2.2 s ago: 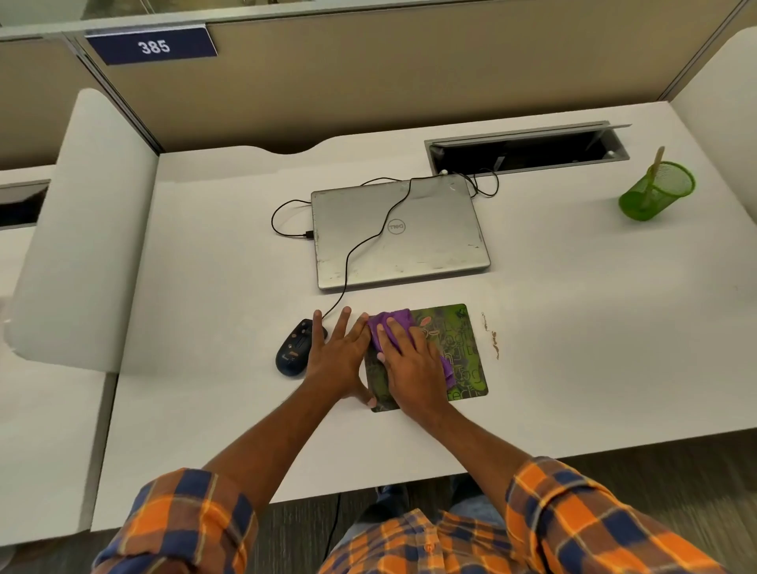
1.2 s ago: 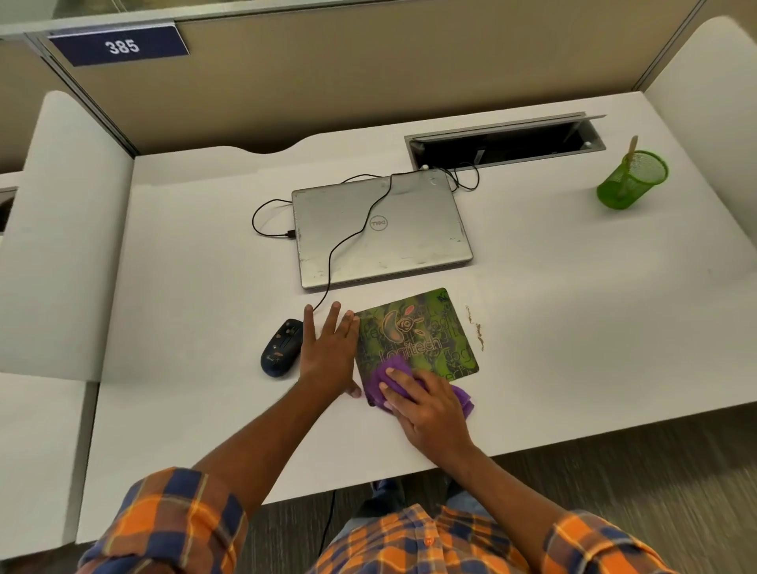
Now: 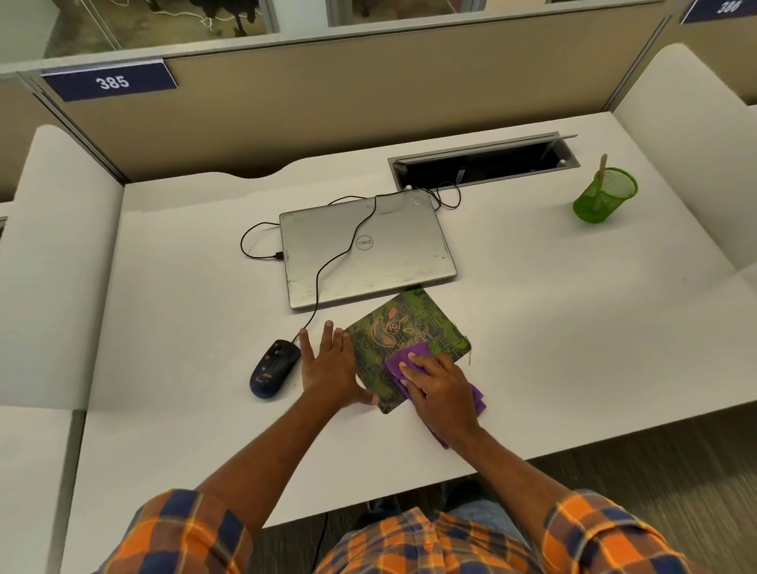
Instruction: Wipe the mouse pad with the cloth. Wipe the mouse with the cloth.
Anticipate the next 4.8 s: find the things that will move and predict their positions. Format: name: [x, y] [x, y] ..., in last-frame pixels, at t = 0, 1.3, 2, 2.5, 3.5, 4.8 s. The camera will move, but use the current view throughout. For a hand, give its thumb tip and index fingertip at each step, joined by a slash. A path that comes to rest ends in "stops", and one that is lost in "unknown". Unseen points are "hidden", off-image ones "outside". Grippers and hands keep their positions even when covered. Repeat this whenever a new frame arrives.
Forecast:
purple cloth: [431, 387] [400, 392] [417, 362] [387, 356] [414, 361] [284, 391]
green patterned mouse pad: [405, 348] [383, 359] stops
black wired mouse: [274, 368] [274, 368] [274, 368] [274, 368] [274, 368] [262, 381]
left hand: [377, 396]/[342, 328] [359, 409]/[360, 402] [363, 408]/[359, 364] [365, 403]/[345, 350] [364, 406]/[345, 353] [264, 404]/[230, 375]
right hand: [411, 383]/[411, 364] [377, 385]/[380, 364] [405, 337]/[409, 324] [379, 339]/[379, 320] [413, 361]/[413, 334] [270, 393]/[258, 359]

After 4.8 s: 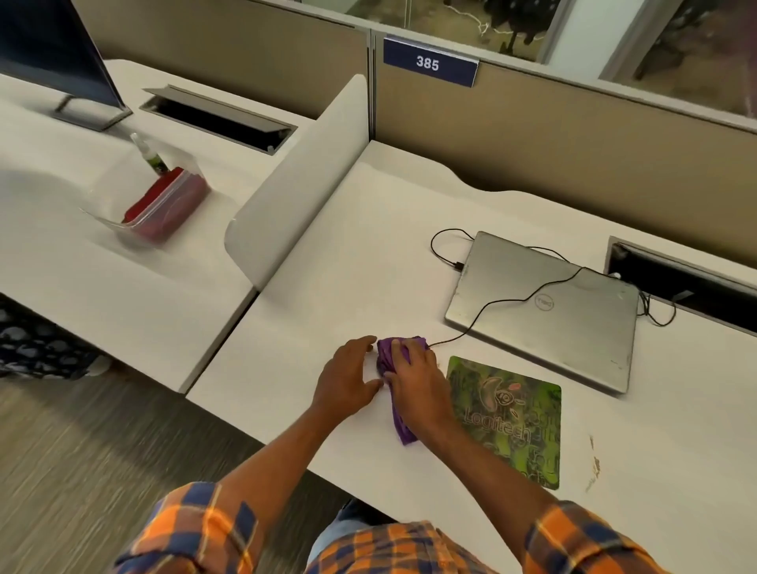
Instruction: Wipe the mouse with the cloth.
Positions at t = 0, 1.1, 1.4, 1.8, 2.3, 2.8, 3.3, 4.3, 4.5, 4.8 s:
purple cloth: [403, 385] [408, 387] [416, 383] [412, 379] [406, 373] [407, 391] [420, 391] [417, 368] [404, 375] [400, 386]
left hand: [384, 383]/[372, 341] [397, 386]/[379, 338] [399, 379]/[382, 352] [395, 382]/[380, 354] [391, 383]/[377, 357] stops
right hand: [392, 377]/[399, 343] [405, 364]/[406, 344] [403, 363]/[405, 344] [407, 357]/[405, 343] [408, 379]/[396, 352] [408, 389]/[402, 365] [420, 380]/[418, 358] [407, 382]/[393, 354] [398, 396]/[379, 375] [402, 396]/[384, 377]

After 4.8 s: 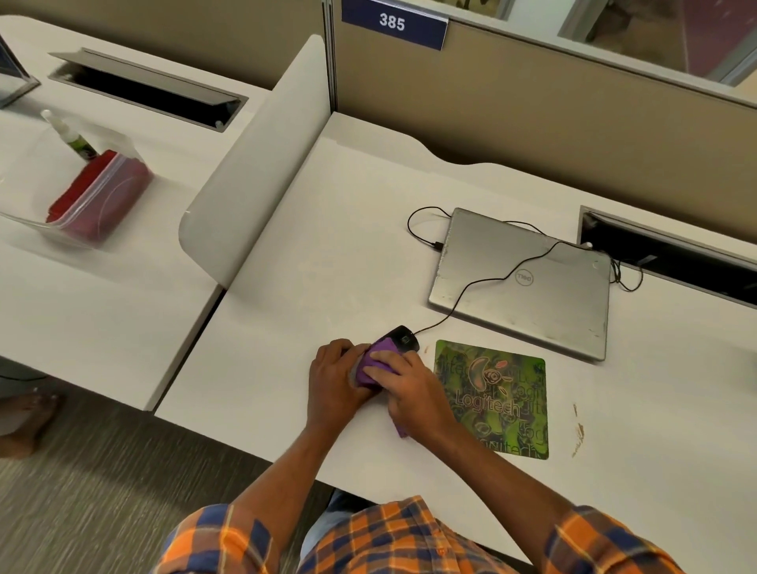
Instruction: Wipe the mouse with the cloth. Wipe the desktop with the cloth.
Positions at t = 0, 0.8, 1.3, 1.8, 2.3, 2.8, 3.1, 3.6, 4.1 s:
purple cloth: [390, 378] [402, 380] [419, 385] [400, 388] [397, 430] [392, 408] [401, 462] [499, 513] [501, 533]
green patterned mouse pad: [491, 396] [491, 396] [491, 396] [491, 396] [491, 396] [491, 396] [491, 396] [525, 405] [526, 403]
black wired mouse: [390, 350] [385, 352] [382, 338] [376, 334] stops
left hand: [378, 382]/[365, 352] [383, 380]/[365, 352] [378, 367]/[359, 341] [376, 361]/[358, 336] [374, 364]/[350, 330] [348, 367]/[334, 350] [355, 384]/[344, 366] [511, 458]/[507, 431] [546, 471]/[533, 452]
right hand: [393, 387]/[373, 369] [410, 348]/[409, 343] [432, 345]/[430, 344] [385, 376]/[418, 348] [384, 432]/[405, 397] [386, 408]/[390, 370] [403, 488]/[401, 436] [482, 546]/[494, 490] [492, 530]/[493, 506]

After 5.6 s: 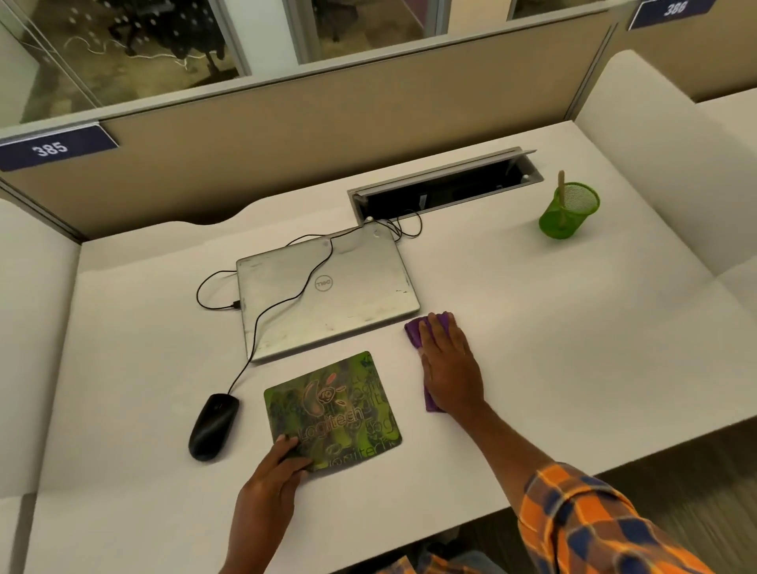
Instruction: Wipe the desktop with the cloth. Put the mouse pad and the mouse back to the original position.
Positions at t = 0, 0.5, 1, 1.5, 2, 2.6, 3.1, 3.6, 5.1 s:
purple cloth: [432, 355] [598, 381] [720, 443] [686, 344] [652, 308] [661, 313] stops
green patterned mouse pad: [331, 412] [359, 397] [363, 400] [363, 400] [363, 400] [363, 400] [363, 400] [357, 401] [419, 373]
left hand: [298, 485]/[310, 472] [377, 448]/[370, 437] [529, 411]/[520, 397] [576, 392]/[562, 375] [558, 378]/[545, 362] [494, 385]/[492, 372] [358, 416]/[341, 407] [329, 423]/[305, 417] [370, 377]/[370, 378]
right hand: [428, 347]/[432, 318] [607, 375]/[625, 349] [716, 461]/[742, 428] [706, 348]/[697, 307] [644, 308]/[654, 272] [568, 320]/[584, 284] [408, 390]/[415, 355] [394, 393]/[401, 367] [466, 348]/[466, 339]

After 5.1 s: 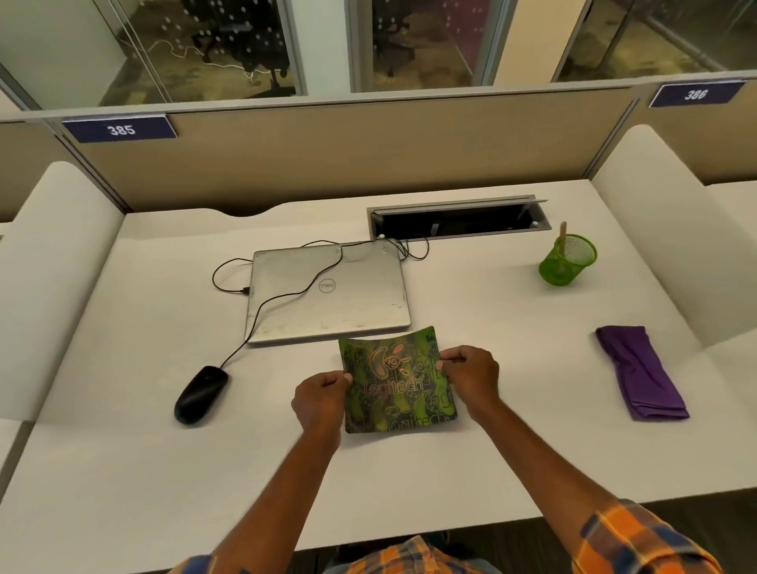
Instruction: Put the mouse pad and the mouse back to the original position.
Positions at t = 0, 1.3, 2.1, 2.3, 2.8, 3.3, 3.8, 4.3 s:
green patterned mouse pad: [396, 382] [479, 350] stops
black wired mouse: [201, 394] [201, 394] [201, 394] [202, 389] [214, 391] [277, 368] [385, 345] [474, 339]
left hand: [350, 375]/[349, 376] [422, 342]/[428, 350] [203, 388]/[214, 380] [167, 407]/[179, 378] [190, 400]/[202, 389] [254, 383]/[265, 375] [373, 354]/[389, 336] [460, 344]/[472, 335]
right hand: [444, 367]/[445, 359] [518, 331]/[516, 325] [261, 372]/[261, 372] [225, 389]/[230, 388] [221, 385]/[218, 385] [286, 361]/[290, 352] [397, 335]/[394, 330] [483, 325]/[476, 326]

